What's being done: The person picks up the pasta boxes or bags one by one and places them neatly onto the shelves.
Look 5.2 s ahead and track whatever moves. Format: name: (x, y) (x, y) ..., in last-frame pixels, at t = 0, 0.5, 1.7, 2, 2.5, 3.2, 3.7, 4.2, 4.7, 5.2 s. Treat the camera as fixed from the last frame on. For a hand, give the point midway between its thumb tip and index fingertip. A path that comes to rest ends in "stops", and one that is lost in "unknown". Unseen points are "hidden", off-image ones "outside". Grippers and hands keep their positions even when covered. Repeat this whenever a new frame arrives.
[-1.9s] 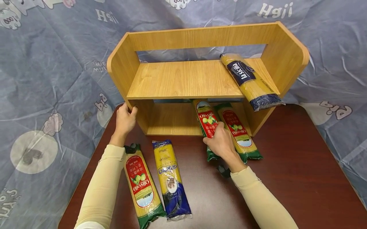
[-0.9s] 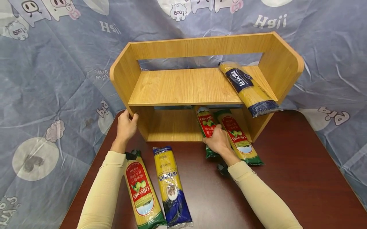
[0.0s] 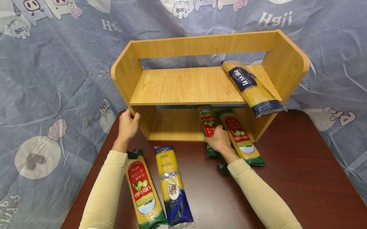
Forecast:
right hand: (216, 134) (215, 134) (210, 134) (209, 132) (205, 135) (202, 146) (198, 153) (189, 169) (183, 179) (178, 185)

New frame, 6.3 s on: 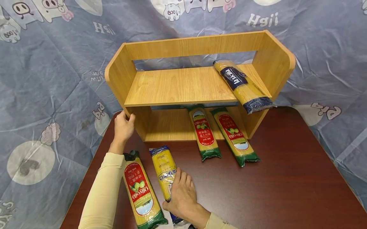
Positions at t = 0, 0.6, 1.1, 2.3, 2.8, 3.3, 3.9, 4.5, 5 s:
yellow and blue Ankara spaghetti bag: (170, 183) (172, 182) (173, 180) (173, 175) (175, 171) (185, 160) (195, 146) (201, 119) (204, 97)
right hand: (175, 186) (180, 187) (180, 187) (181, 182) (184, 177) (193, 164) (202, 150) (207, 124) (211, 104)

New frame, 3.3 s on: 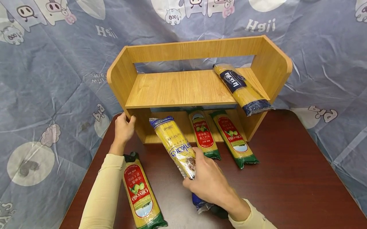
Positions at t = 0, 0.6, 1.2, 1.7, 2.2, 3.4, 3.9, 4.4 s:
yellow and blue Ankara spaghetti bag: (186, 161) (195, 147) (202, 120) (204, 100) (201, 90) (197, 85) (197, 87) (197, 88)
right hand: (193, 165) (202, 151) (207, 126) (210, 106) (208, 98) (203, 95) (201, 95) (202, 82)

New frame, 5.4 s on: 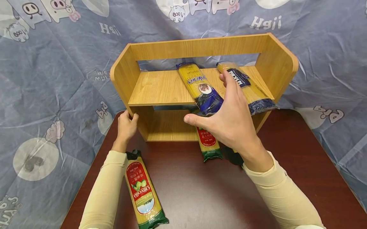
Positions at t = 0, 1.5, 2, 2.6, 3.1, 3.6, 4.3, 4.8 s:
right hand: (208, 92) (178, 154) (167, 168) (161, 183) (153, 194) (150, 198) (153, 202) (159, 197)

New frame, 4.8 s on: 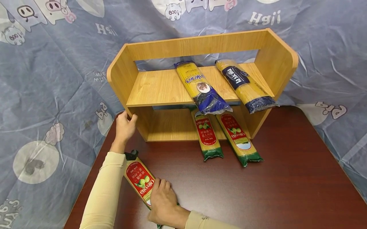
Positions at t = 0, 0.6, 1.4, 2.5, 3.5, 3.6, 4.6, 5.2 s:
green and red Olivoila spaghetti bag: (146, 185) (148, 182) (150, 181) (165, 167) (179, 141) (178, 139) (175, 129) (174, 128)
right hand: (159, 197) (162, 195) (165, 193) (177, 180) (187, 154) (187, 152) (182, 139) (181, 139)

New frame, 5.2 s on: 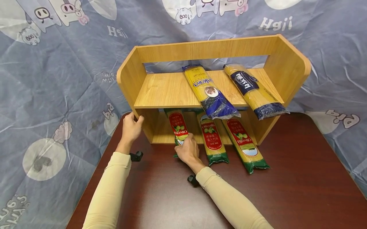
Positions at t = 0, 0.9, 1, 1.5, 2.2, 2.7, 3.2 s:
right hand: (187, 142) (184, 142) (184, 143) (183, 141) (187, 141) (191, 138) (198, 136)

